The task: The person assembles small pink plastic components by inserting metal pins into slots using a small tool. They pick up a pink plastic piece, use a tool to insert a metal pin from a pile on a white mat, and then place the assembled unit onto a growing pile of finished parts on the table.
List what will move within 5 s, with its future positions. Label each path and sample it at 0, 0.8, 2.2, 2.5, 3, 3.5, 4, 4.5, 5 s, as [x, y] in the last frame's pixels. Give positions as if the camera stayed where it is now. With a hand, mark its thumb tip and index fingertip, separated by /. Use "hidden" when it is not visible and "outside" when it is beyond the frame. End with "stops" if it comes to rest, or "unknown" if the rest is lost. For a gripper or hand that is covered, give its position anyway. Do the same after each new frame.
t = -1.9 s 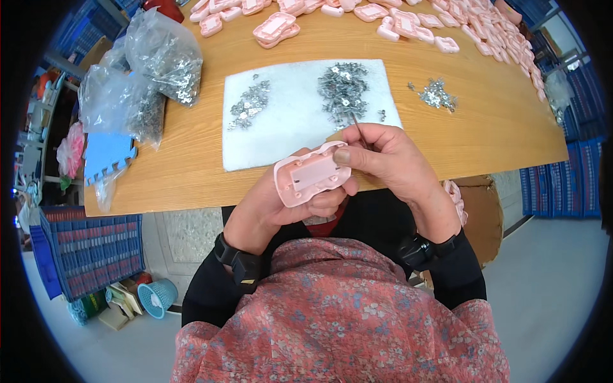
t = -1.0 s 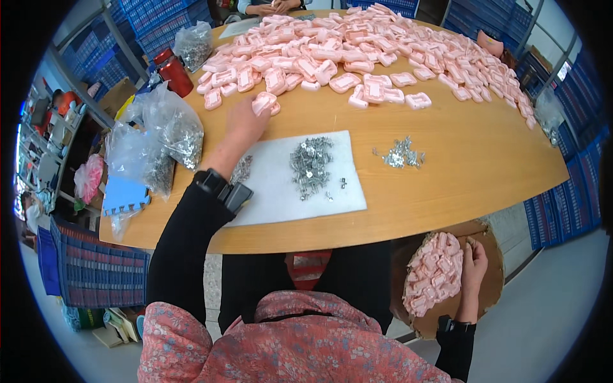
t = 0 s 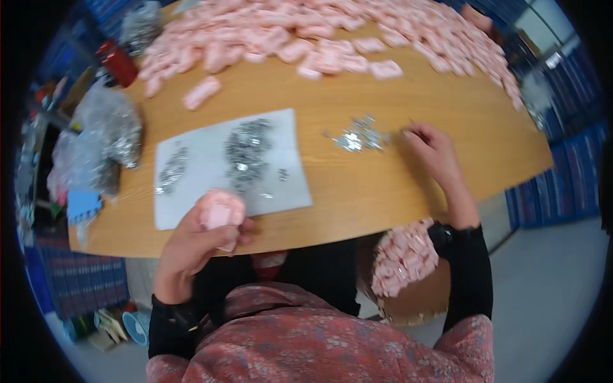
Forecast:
pink plastic casing: [221, 216] [280, 216] [303, 207] [297, 217] [296, 217] [301, 219] [300, 188] [303, 228] [306, 224]
small thin metal tool: [399, 143] [397, 132] [359, 184] [364, 185] [370, 197] [363, 216] [349, 211] [357, 230] [341, 209]
small metal contact clip: hidden hidden [332, 201] [336, 195] [343, 206] [326, 207] [321, 222] [322, 235] [321, 209]
left hand: [237, 235]/[236, 205] [263, 200]/[292, 183] [316, 196]/[321, 177] [277, 176]/[324, 184] [303, 201]/[313, 193] [318, 216]/[320, 184] [284, 171]/[297, 146] [308, 211]/[326, 197] [303, 206]/[322, 191]
right hand: [407, 136]/[407, 137] [391, 141]/[393, 141] [341, 205]/[343, 208] [342, 201]/[347, 200] [347, 213]/[347, 209] [338, 214]/[344, 207] [329, 226]/[327, 225] [334, 236]/[335, 228] [330, 217]/[336, 212]

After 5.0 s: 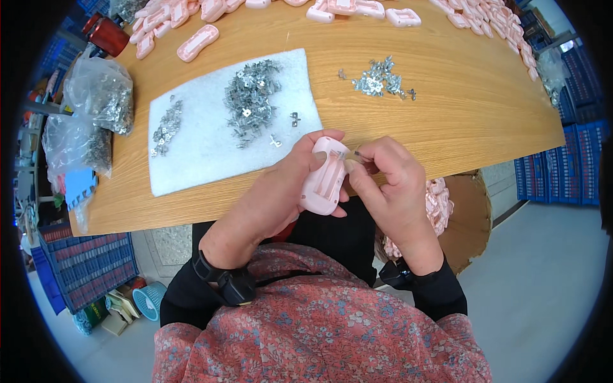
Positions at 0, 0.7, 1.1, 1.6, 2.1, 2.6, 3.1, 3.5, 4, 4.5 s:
pink plastic casing: [325, 175] [329, 176] [331, 176] [334, 182] [333, 184] [342, 195] [302, 169] [300, 172] [329, 182] [234, 206]
small thin metal tool: [365, 158] [353, 151] [371, 148] [372, 152] [374, 153] [384, 158] [377, 172] [327, 211] [385, 196] [346, 142]
left hand: [320, 154]/[340, 138] [325, 155]/[341, 142] [324, 158]/[341, 142] [330, 165]/[345, 145] [329, 165]/[345, 147] [333, 178]/[345, 150] [305, 137]/[335, 141] [308, 143]/[332, 145] [281, 153]/[307, 140] [223, 176]/[273, 179]
right hand: [353, 167]/[359, 161] [355, 166]/[364, 161] [358, 163]/[367, 155] [354, 168]/[354, 162] [355, 167]/[356, 165] [359, 172]/[367, 176] [354, 174]/[349, 155] [326, 199]/[319, 173] [352, 203]/[352, 184] [316, 144]/[322, 132]

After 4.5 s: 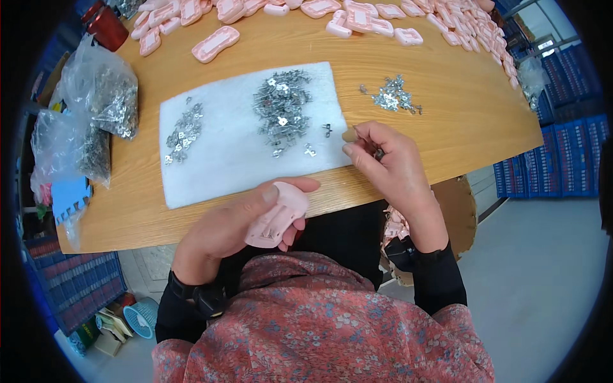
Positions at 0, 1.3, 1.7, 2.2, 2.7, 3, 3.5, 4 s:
pink plastic casing: [277, 214] [196, 200] [188, 180] [198, 183] [209, 190] [208, 191] [213, 190] [219, 191]
small thin metal tool: [376, 152] [210, 96] [215, 122] [218, 124] [200, 163] [215, 148] [211, 166] [226, 145]
small metal contact clip: hidden [204, 126] [204, 160] [204, 155] [206, 162] [208, 167] [213, 167] hidden
left hand: [273, 184]/[309, 187] [191, 184]/[210, 155] [184, 167]/[196, 136] [164, 155]/[202, 138] [180, 159]/[221, 155] [180, 160]/[217, 154] [185, 158]/[222, 150] [184, 158]/[226, 145]
right hand: [350, 154]/[354, 143] [206, 127]/[213, 126] [205, 155]/[210, 152] [208, 153]/[215, 151] [206, 172]/[210, 163] [212, 169]/[215, 159] [217, 171]/[215, 158] [217, 168]/[225, 164]

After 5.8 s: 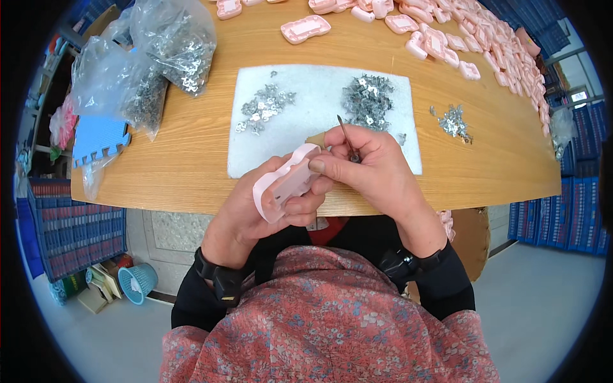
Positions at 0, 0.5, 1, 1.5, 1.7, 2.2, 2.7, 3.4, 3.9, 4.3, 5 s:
pink plastic casing: [286, 183] [278, 174] [276, 167] [272, 173] [273, 173] [287, 170] [298, 171] [295, 170] stops
small thin metal tool: [347, 137] [441, 156] [413, 157] [375, 117] [348, 110] [367, 128] [303, 129] [311, 124] [314, 120] [312, 122] [311, 125]
small metal contact clip: hidden hidden hidden hidden hidden [332, 135] [317, 140] [295, 148] hidden hidden hidden
left hand: [289, 154]/[325, 159] [279, 146]/[295, 123] [255, 143]/[281, 121] [248, 137]/[295, 136] [250, 137]/[297, 137] [262, 136]/[306, 135] [282, 139]/[318, 148] [275, 137]/[311, 143] [278, 136]/[317, 138] [276, 134]/[311, 129] [276, 135]/[309, 130]
right hand: [317, 163]/[316, 149] [421, 151]/[423, 145] [394, 154]/[399, 147] [366, 123]/[367, 115] [355, 124]/[358, 117] [339, 140]/[351, 138] [312, 150]/[322, 147] [300, 147]/[305, 145] [300, 145]/[303, 146] stops

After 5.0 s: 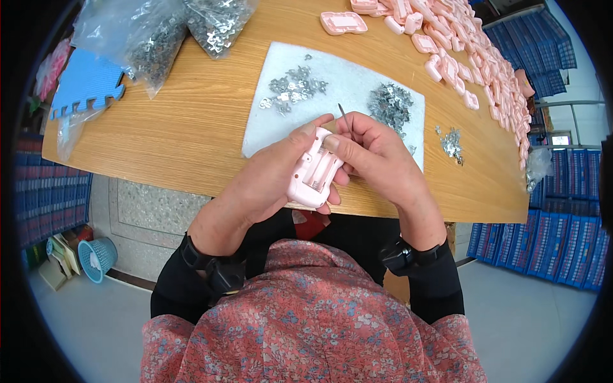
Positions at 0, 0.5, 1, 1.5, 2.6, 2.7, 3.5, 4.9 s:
pink plastic casing: [316, 168] [331, 176] [310, 173] [325, 181] [343, 210] [342, 210] [385, 200] hidden
small thin metal tool: [346, 121] [364, 129] [376, 140] [386, 147] [398, 175] [398, 175] [439, 201] hidden
left hand: [308, 122]/[332, 124] [325, 157]/[336, 132] [321, 149]/[348, 156] [326, 143]/[356, 171] [348, 174]/[373, 199] [348, 173]/[373, 197] [391, 182]/[395, 160] [418, 110]/[411, 98]
right hand: [329, 140]/[326, 142] [346, 145]/[344, 145] [341, 159]/[348, 153] [354, 162]/[357, 154] [376, 195]/[371, 184] [375, 195]/[370, 186] [421, 211]/[413, 197] [427, 247]/[424, 245]

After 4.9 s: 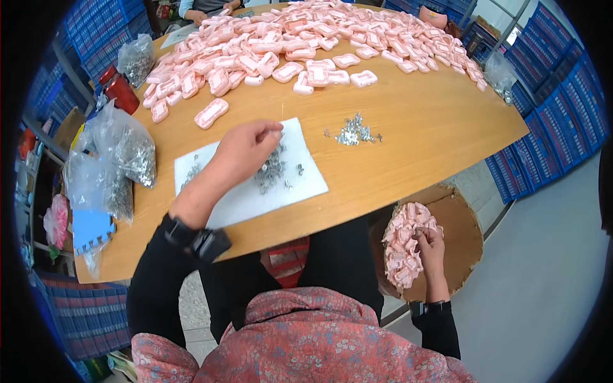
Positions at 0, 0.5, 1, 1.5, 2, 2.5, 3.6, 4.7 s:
pink plastic casing: [318, 73] [314, 69] [281, 78] [265, 188] [261, 216] [265, 218] [266, 221] [240, 213]
small thin metal tool: hidden hidden [387, 138] [381, 135] [292, 193] [259, 199] [285, 196] hidden
small metal contact clip: hidden hidden [378, 137] [359, 143] [261, 196] [255, 198] [266, 205] hidden
left hand: [275, 139]/[275, 131] [328, 78]/[311, 60] [293, 65]/[297, 69] [247, 148]/[291, 155] [240, 184]/[274, 189] [246, 186]/[276, 198] [246, 187]/[276, 189] [235, 192]/[259, 186]
right hand: [418, 232]/[416, 232] [412, 212]/[411, 210] [385, 144]/[389, 140] [364, 146]/[366, 149] [271, 197]/[270, 190] [269, 202]/[269, 196] [264, 201]/[266, 198] [269, 207]/[265, 195]

